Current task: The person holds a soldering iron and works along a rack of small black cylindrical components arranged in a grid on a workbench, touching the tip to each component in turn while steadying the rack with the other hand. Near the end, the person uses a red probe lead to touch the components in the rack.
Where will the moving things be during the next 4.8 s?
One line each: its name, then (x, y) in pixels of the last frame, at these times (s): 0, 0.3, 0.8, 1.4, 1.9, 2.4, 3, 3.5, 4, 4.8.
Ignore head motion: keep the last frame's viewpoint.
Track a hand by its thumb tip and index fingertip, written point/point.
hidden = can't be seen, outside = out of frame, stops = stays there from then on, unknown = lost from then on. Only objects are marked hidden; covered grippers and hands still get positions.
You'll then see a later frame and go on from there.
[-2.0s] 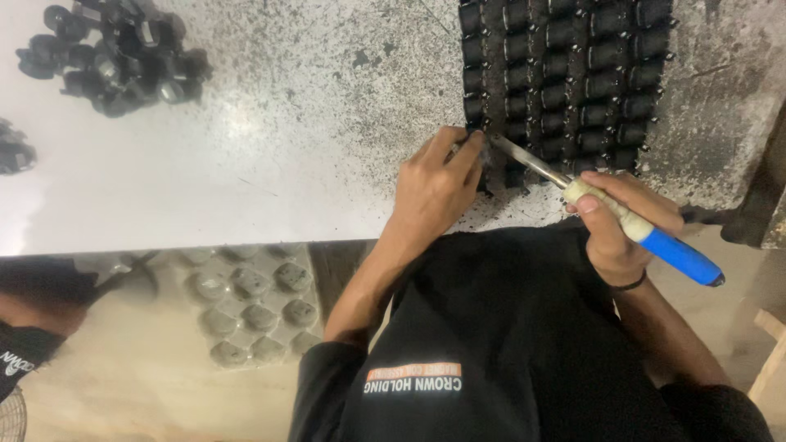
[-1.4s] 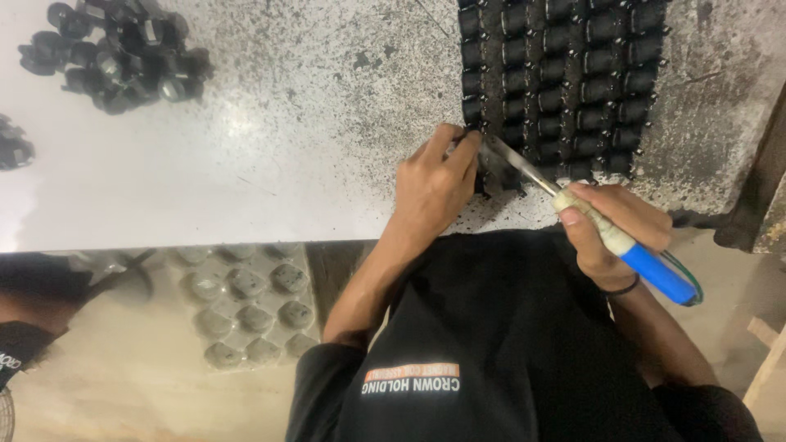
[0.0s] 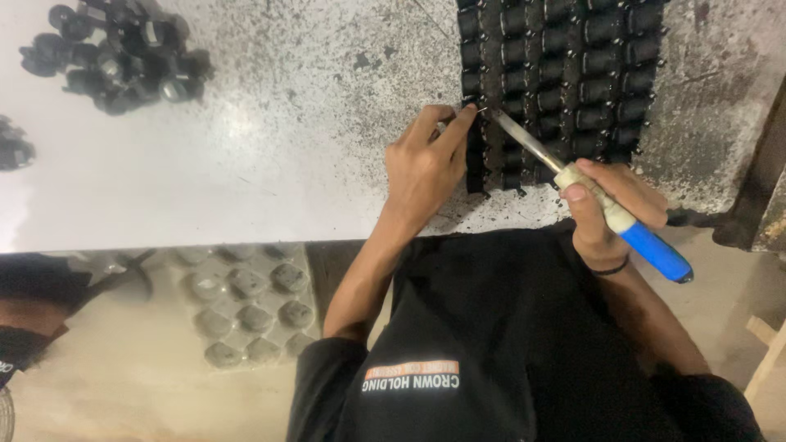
soldering iron with blue and cream handle: (594, 196) (596, 190) (603, 188) (601, 192) (653, 166) (600, 158) (611, 151) (612, 147) (663, 123) (614, 117)
short piece of solder wire: (474, 113) (470, 114) (462, 115) (453, 116) (458, 101) (463, 84) (479, 69) (481, 69) (474, 65) hidden
left hand: (462, 121)/(474, 102) (474, 122)/(478, 107) (475, 117)/(478, 105) (469, 123)/(480, 103) (457, 127)/(466, 108) (462, 99)/(475, 78) (476, 84)/(483, 74) (476, 87)/(484, 74) (475, 74)/(468, 73) (479, 53)/(486, 38)
right hand: (579, 192)/(617, 176) (580, 181)/(599, 161) (587, 185)/(610, 166) (583, 176)/(600, 158) (648, 165)/(673, 138) (588, 151)/(591, 134) (598, 139)/(599, 124) (607, 139)/(615, 115) (665, 116)/(695, 90) (609, 106)/(610, 83)

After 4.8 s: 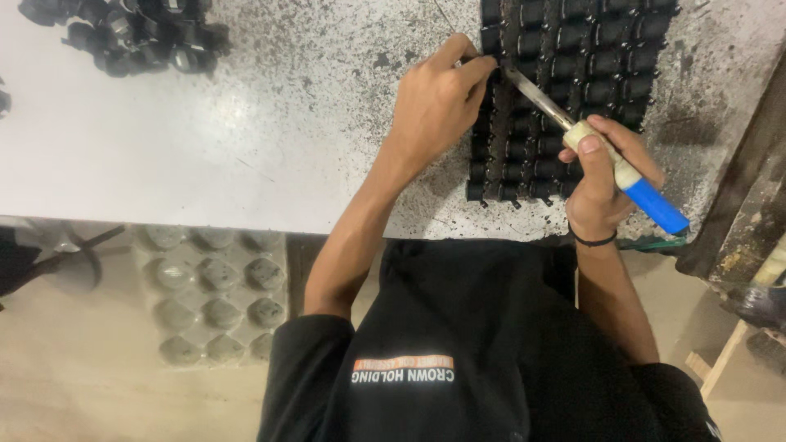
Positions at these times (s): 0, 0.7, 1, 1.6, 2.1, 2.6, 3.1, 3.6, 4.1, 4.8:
soldering iron with blue and cream handle: (597, 151) (596, 152) (598, 147) (596, 148) (623, 121) (601, 117) (607, 108) (604, 112) (638, 92) (605, 81)
left hand: (481, 76)/(490, 63) (490, 75)/(497, 63) (479, 78)/(489, 68) (483, 74)/(490, 65) (488, 71)/(501, 59) (472, 47)/(488, 32) (484, 42)/(501, 33) (484, 42)/(489, 34) (498, 19)/(498, 10) (482, 12)/(491, 2)
right hand: (593, 140)/(595, 120) (591, 141)/(594, 122) (595, 135)/(595, 118) (592, 138)/(595, 119) (626, 109)/(623, 88) (592, 106)/(597, 86) (604, 92)/(604, 76) (601, 97)/(601, 79) (638, 79)/(638, 58) (597, 68)/(600, 46)

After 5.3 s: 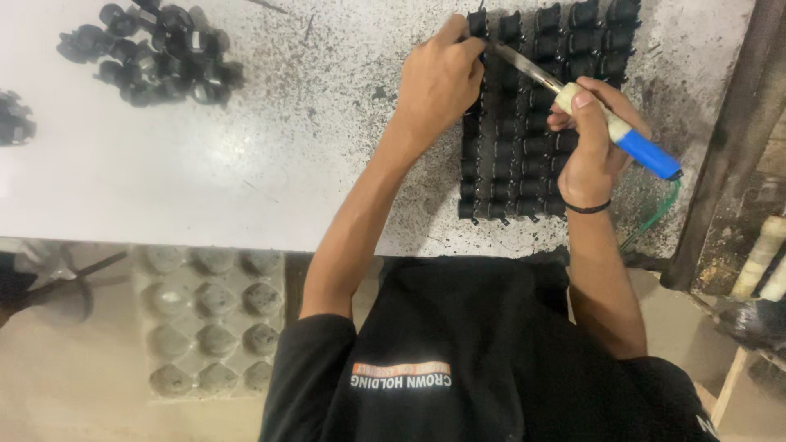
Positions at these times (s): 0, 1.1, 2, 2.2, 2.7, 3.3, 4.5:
soldering iron with blue and cream handle: (588, 110) (581, 87) (589, 80) (591, 81) (588, 81) (611, 85) (616, 88)
left hand: (473, 57)/(476, 51) outside (481, 18)/(480, 18) (478, 21)/(480, 19) (479, 17)/(485, 10) unknown
right hand: (583, 98)/(581, 81) (573, 76)/(580, 54) (585, 65)/(584, 47) (588, 65)/(583, 51) (579, 68)/(582, 51) (607, 68)/(609, 50) (608, 73)/(609, 54)

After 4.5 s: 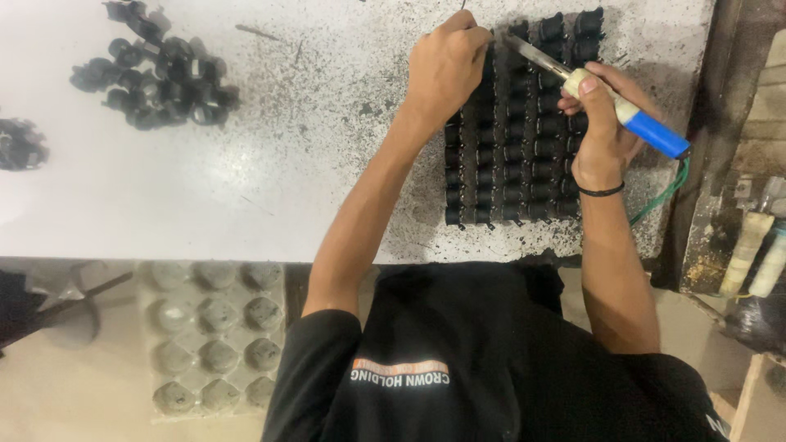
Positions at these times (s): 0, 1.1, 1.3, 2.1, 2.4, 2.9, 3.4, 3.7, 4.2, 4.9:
soldering iron with blue and cream handle: (598, 97) (594, 114) (596, 116) (602, 116) (597, 149) (596, 149) (600, 148) (596, 147) (603, 148) (597, 176)
left hand: (485, 38)/(488, 36) (481, 66)/(489, 63) (484, 72)/(490, 63) (488, 63)/(489, 55) (475, 84)/(482, 71) (485, 93)/(490, 86) (486, 101)/(493, 93) (489, 92)/(494, 88) (488, 96)/(493, 90) (475, 105)/(479, 91)
right hand: (589, 83)/(589, 66) (588, 103)/(586, 87) (589, 105)/(587, 88) (595, 104)/(593, 88) (596, 136)/(596, 120) (589, 140)/(592, 124) (595, 136)/(592, 120) (596, 137)/(595, 122) (597, 140)/(596, 125) (595, 163)/(597, 145)

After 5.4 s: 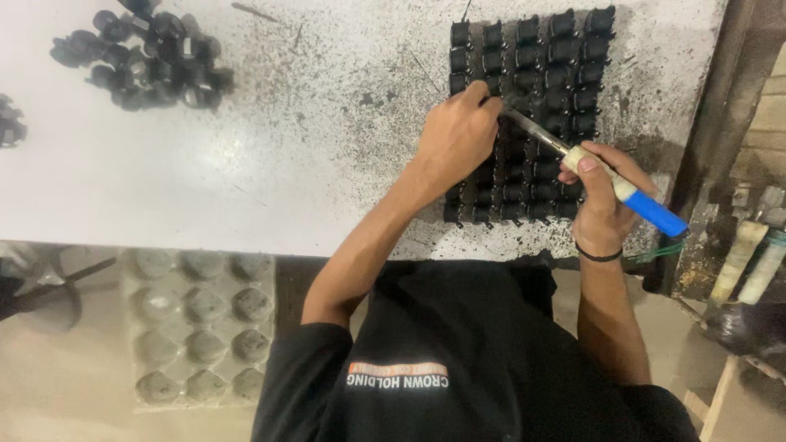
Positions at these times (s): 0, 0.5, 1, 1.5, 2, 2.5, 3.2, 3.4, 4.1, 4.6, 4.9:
soldering iron with blue and cream handle: (594, 171) (587, 177) (589, 173) (604, 190) (578, 205) (589, 202) (573, 203) (586, 198) (574, 221) stops
left hand: (490, 117)/(494, 106) (488, 120)/(493, 114) (488, 111)/(490, 101) (475, 122)/(476, 111) (482, 142)/(489, 132) (487, 145)/(489, 140) (482, 139)/(488, 130) (485, 135)/(489, 123) (480, 161)/(486, 147) stops
right hand: (588, 162)/(585, 145) (591, 166)/(590, 151) (581, 164)/(582, 146) (601, 177)/(600, 159) (574, 195)/(576, 178) (585, 188)/(580, 175) (571, 193)/(573, 176) (580, 187)/(580, 170) (568, 210)/(566, 195) stops

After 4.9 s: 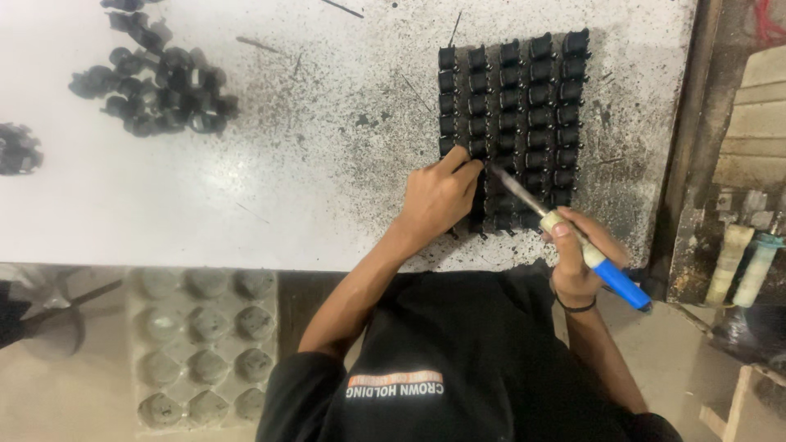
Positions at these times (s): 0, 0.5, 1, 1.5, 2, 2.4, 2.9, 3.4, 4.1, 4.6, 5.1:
soldering iron with blue and cream handle: (569, 236) (603, 240) (568, 261) (570, 266) (563, 268) (582, 288) (570, 287) (565, 293) (571, 292) (584, 315) (568, 315)
short piece of solder wire: hidden hidden hidden hidden hidden (473, 202) hidden hidden hidden (468, 231) hidden
left hand: (472, 174)/(478, 165) (468, 177)/(468, 170) (475, 199)/(481, 190) (474, 201)/(481, 190) (476, 197)/(480, 188) (464, 213)/(467, 203) (478, 226)/(481, 215) (471, 227)/(477, 214) (469, 223)/(476, 213) (457, 241)/(463, 228) (466, 252)/(472, 237)
right hand: (564, 225)/(564, 208) (595, 237)/(598, 220) (560, 252)/(560, 235) (553, 256)/(561, 239) (553, 254)/(559, 239) (579, 275)/(578, 256) (561, 277)/(560, 259) (556, 279)/(558, 264) (564, 279)/(562, 262) (581, 301)/(579, 284) (560, 303)/(558, 287)

